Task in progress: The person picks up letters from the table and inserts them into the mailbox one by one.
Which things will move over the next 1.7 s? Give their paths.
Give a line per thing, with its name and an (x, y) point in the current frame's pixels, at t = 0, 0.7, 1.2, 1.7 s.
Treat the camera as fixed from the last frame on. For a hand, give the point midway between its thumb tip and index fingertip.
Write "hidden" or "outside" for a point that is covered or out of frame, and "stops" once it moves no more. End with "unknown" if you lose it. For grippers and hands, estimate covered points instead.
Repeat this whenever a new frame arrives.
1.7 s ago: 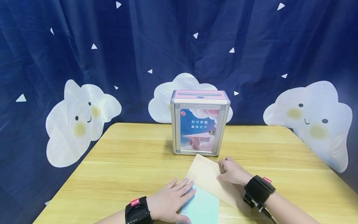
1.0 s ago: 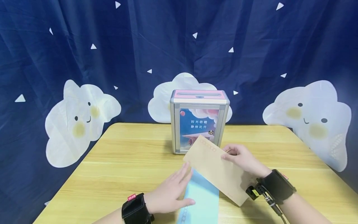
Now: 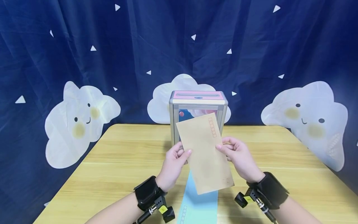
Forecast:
brown paper envelope: (205, 154) (204, 147) (203, 123) (204, 97)
left hand: (191, 146) (191, 142) (190, 117) (190, 91)
right hand: (217, 147) (218, 144) (217, 121) (218, 95)

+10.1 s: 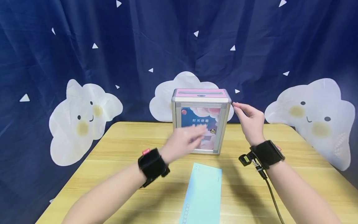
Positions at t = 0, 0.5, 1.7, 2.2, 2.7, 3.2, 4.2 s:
light blue envelope: (203, 195) (203, 195) (203, 195) (204, 195) (203, 193) (204, 188) (202, 170)
left hand: (206, 134) (197, 183) (196, 203) (196, 204) unknown
right hand: (235, 105) (230, 131) (214, 189) (218, 178) (210, 185) (211, 181) (214, 166)

